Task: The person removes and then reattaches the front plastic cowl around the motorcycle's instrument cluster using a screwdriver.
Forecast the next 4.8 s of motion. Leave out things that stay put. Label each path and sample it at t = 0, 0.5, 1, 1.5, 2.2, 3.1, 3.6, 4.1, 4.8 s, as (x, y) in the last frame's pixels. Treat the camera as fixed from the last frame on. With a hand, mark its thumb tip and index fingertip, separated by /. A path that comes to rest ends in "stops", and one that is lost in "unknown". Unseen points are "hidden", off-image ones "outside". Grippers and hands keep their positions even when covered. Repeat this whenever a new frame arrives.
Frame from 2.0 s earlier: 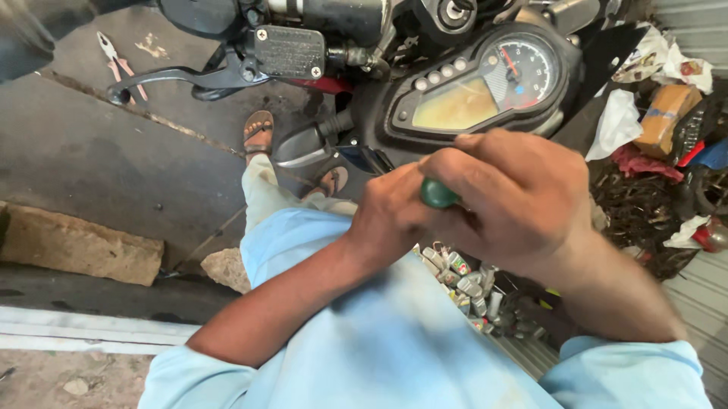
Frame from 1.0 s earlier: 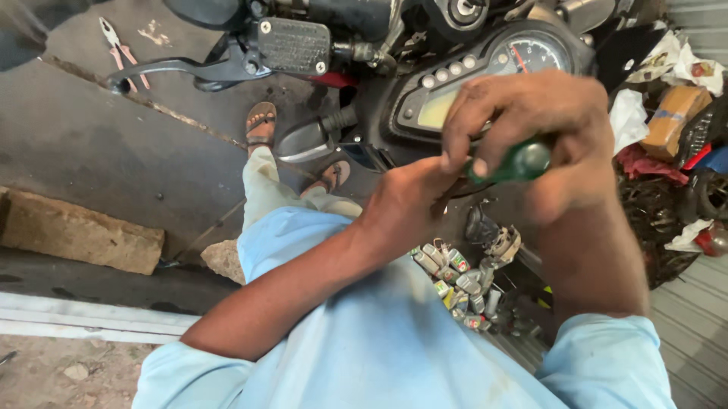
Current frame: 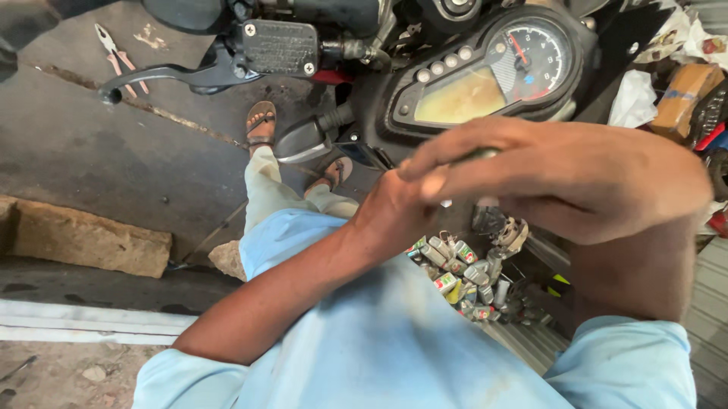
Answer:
green and yellow screwdriver: (478, 157) (464, 176) (467, 174) (471, 171) (510, 140) (463, 155) (470, 169) (478, 186) (451, 171)
left hand: (441, 199)/(453, 175) (447, 193)/(456, 165) (439, 199)/(450, 163) (440, 179)/(437, 109) (483, 204)/(465, 133) (455, 181)/(443, 164) (423, 187)/(440, 150) (415, 200)/(427, 182) (430, 188)/(432, 169)
right hand: (487, 199)/(427, 177) (454, 189)/(464, 125) (469, 193)/(442, 158) (498, 195)/(482, 129) (450, 187)/(476, 142) (469, 214)/(492, 90) (431, 112)/(395, 134) (435, 182)/(388, 161) (439, 198)/(438, 130)

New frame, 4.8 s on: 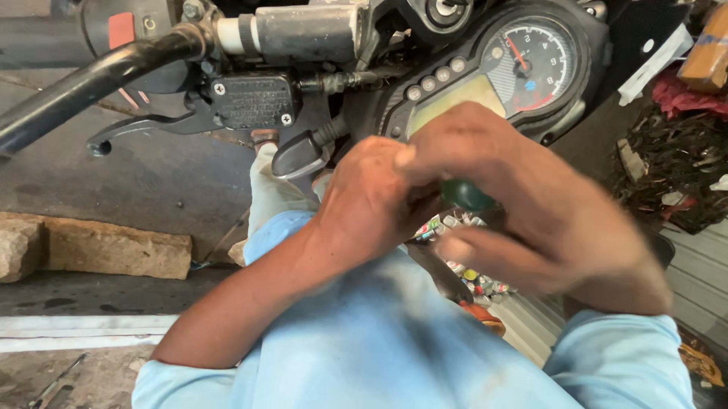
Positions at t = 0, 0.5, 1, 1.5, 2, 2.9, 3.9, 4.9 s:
green and yellow screwdriver: (457, 193) (465, 183) (473, 173) (477, 213) (432, 220) (397, 227) (482, 212) (583, 177)
motorcycle handlebar with instrument cluster and cowl: (460, 70) (460, 70) (460, 70) (460, 70) (460, 70) (460, 70) outside (560, 19)
left hand: (440, 204)/(438, 186) (441, 203)/(431, 185) (436, 199)/(456, 168) (451, 210)/(464, 186) (434, 225)/(460, 194) (398, 224)/(455, 169) outside (258, 125)/(281, 97)
right hand: (444, 233)/(434, 164) (424, 211)/(416, 138) (514, 202)/(458, 188) (451, 253)/(505, 182) (503, 191)/(508, 182) (401, 278)/(418, 257) (467, 191)/(501, 217) (556, 180)/(580, 179)

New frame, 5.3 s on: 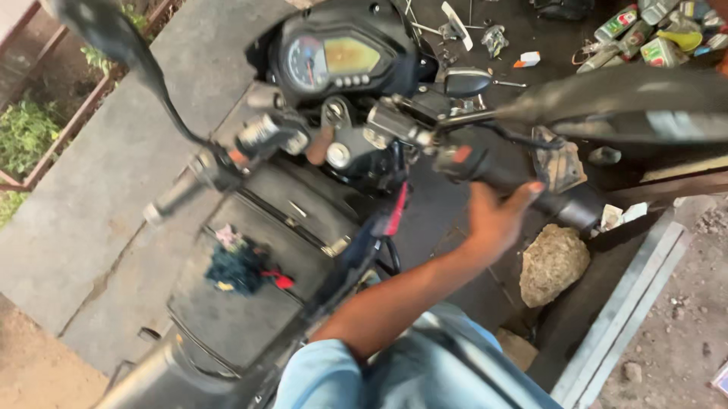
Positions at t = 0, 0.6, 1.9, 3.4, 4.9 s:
green and yellow screwdriver: (462, 36) (457, 63) (471, 65) (494, 76) (487, 81)
motorcycle handlebar with instrument cluster and cowl: (336, 84) (390, 125) stops
left hand: (536, 187)/(507, 178) (452, 90)/(475, 80) (459, 77)/(482, 66) (480, 74)/(495, 68) (467, 76)/(483, 62)

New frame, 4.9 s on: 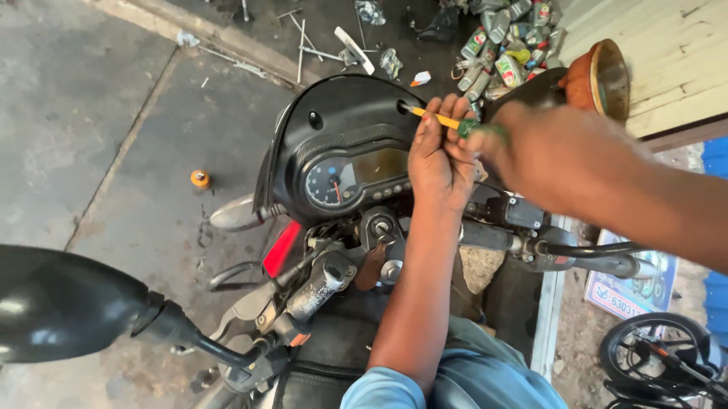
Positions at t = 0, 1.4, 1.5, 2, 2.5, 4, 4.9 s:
green and yellow screwdriver: (461, 126) (450, 121) (452, 123) (451, 113) (454, 104) (456, 121) (444, 115)
right hand: (504, 144)/(514, 127) (508, 145)/(542, 136) (516, 155)/(510, 126) (480, 112)/(492, 126) (509, 129)/(507, 107) (512, 156)/(525, 122) (508, 152)/(474, 117)

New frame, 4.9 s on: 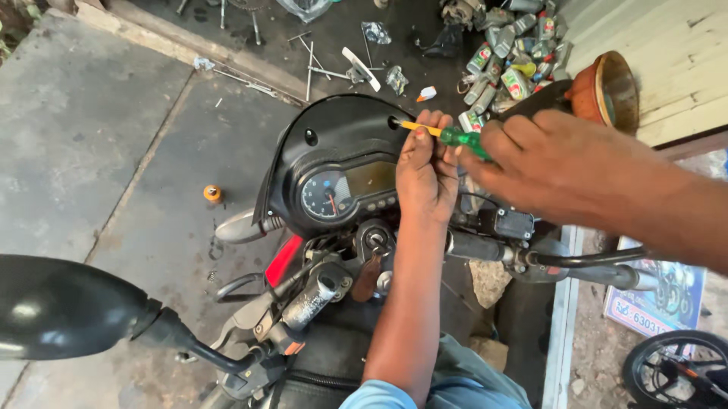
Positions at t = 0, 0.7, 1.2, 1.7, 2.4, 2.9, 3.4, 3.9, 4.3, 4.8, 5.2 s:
right hand: (504, 173)/(472, 139) (500, 171)/(512, 137) (488, 152)/(507, 137) (494, 147)/(502, 145) (505, 183)/(479, 138) (491, 179)/(511, 139) (509, 176)/(489, 140) (494, 172)/(514, 150) (504, 177)/(482, 138) (525, 171)/(504, 136) (520, 182)/(475, 137)

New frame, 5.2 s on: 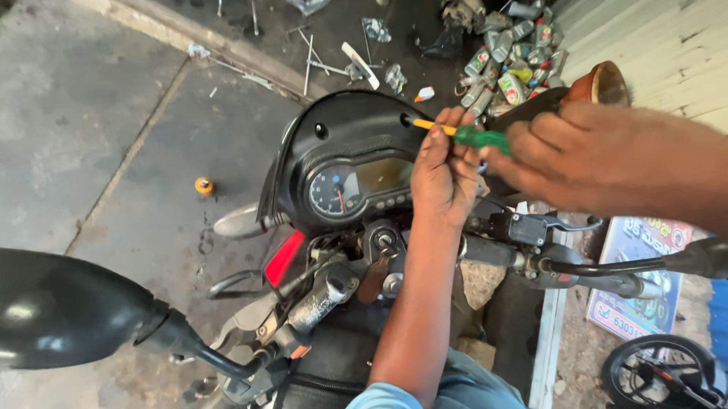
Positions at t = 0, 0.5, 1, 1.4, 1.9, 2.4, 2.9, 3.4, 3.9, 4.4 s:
green and yellow screwdriver: (461, 134) (475, 139) (483, 134) (489, 131) (626, 91) (558, 154) (523, 186) (477, 97) outside outside
motorcycle handlebar with instrument cluster and cowl: (375, 202) (375, 202) (375, 202) (375, 202) (375, 202) (375, 202) (274, 36) (228, 161) (342, 218) (342, 218)
left hand: (433, 134)/(447, 114) (449, 137)/(462, 121) (452, 133)/(469, 117) (461, 128)/(479, 110) (449, 136)/(470, 119) (517, 314)/(511, 283) (476, 169)/(437, 161) (312, 359)/(279, 356) (409, 375)/(397, 397) (462, 231)/(448, 242)
right hand: (536, 180)/(493, 133) (528, 163)/(526, 125) (517, 153)/(516, 135) (533, 154)/(517, 111) (525, 163)/(542, 164) (515, 186)/(508, 191) (519, 187)/(509, 191) (490, 91)/(482, 100) (392, 16)/(389, 31) outside/(378, 8)

